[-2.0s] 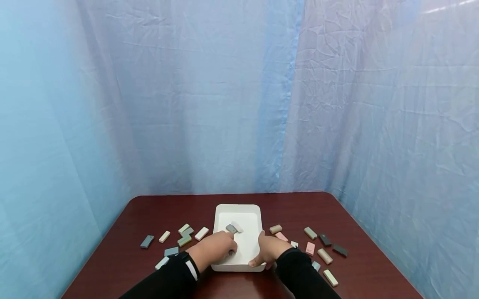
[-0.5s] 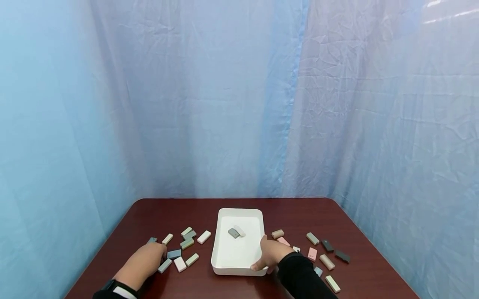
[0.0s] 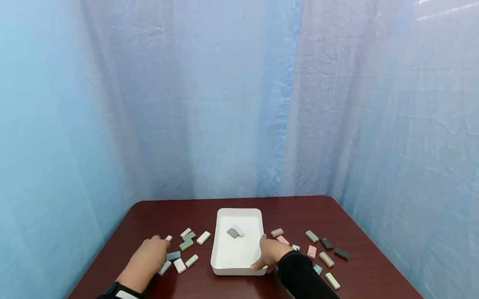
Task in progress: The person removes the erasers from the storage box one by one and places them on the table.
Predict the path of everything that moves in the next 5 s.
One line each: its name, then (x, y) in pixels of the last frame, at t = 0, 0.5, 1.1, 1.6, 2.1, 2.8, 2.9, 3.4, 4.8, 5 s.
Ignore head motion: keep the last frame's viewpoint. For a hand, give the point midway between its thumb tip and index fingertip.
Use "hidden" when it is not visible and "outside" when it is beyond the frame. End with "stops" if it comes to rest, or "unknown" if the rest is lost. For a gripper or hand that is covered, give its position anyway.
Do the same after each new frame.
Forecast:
gray eraser: (233, 233) hidden hidden hidden hidden hidden hidden (232, 251) hidden hidden
left hand: (171, 253) (236, 241) (238, 238) (236, 238) (233, 237) (236, 254) (235, 255) (235, 249) (145, 248) (163, 239)

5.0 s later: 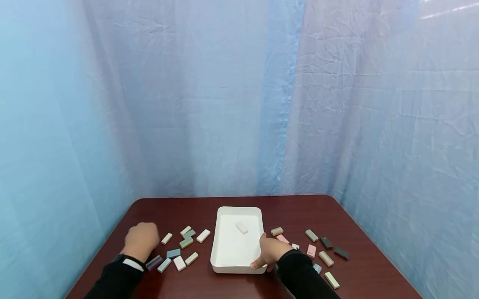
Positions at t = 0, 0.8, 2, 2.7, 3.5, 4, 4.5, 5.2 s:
white eraser: (242, 228) hidden (237, 261) hidden hidden hidden hidden (174, 226)
left hand: (163, 236) (244, 241) (238, 261) (238, 256) (181, 222) (178, 227) (187, 218) (235, 264)

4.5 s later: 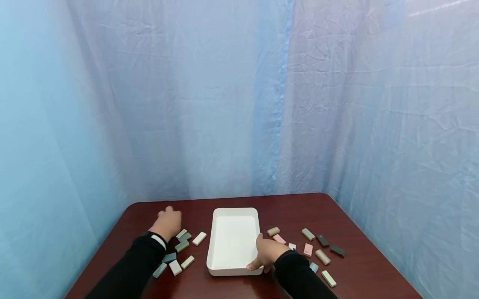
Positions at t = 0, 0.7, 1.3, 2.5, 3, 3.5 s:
pale cream eraser: hidden (230, 263) (231, 265) (179, 220) hidden hidden
left hand: (183, 221) (232, 266) (232, 266) (185, 222) (150, 229) unknown

